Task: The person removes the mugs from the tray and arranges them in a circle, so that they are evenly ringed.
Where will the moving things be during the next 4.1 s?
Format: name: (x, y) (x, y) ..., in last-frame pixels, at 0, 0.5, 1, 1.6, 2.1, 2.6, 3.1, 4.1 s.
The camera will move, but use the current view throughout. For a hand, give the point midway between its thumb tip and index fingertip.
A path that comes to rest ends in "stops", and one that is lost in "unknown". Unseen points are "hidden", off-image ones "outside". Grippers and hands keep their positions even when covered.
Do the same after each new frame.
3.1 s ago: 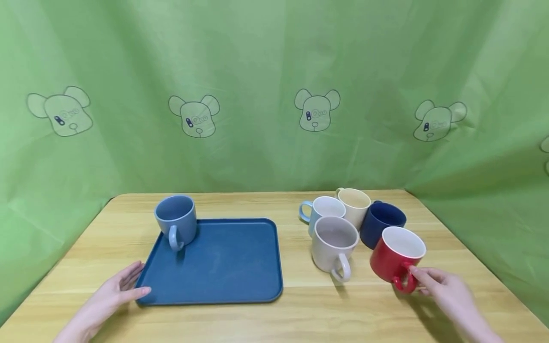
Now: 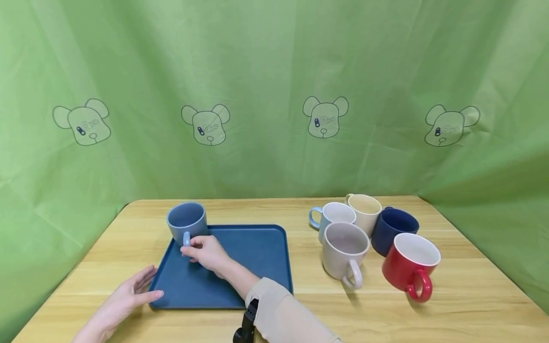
gray-blue mug: (187, 225) (192, 231) (209, 235) (249, 221) (318, 215) (391, 233) (408, 258) (390, 278)
right hand: (197, 248) (209, 244) (228, 248) (273, 243) (348, 245) (415, 269) (433, 297) (410, 308)

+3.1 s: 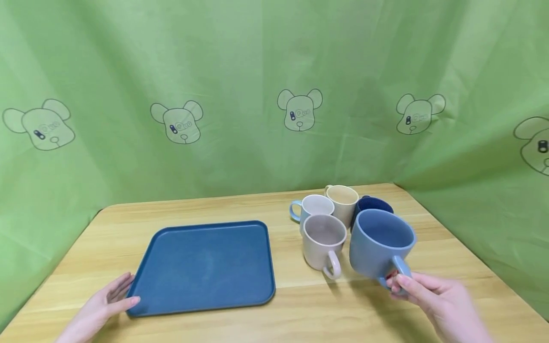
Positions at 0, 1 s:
gray-blue mug: (381, 244) (367, 264)
right hand: (405, 279) (386, 292)

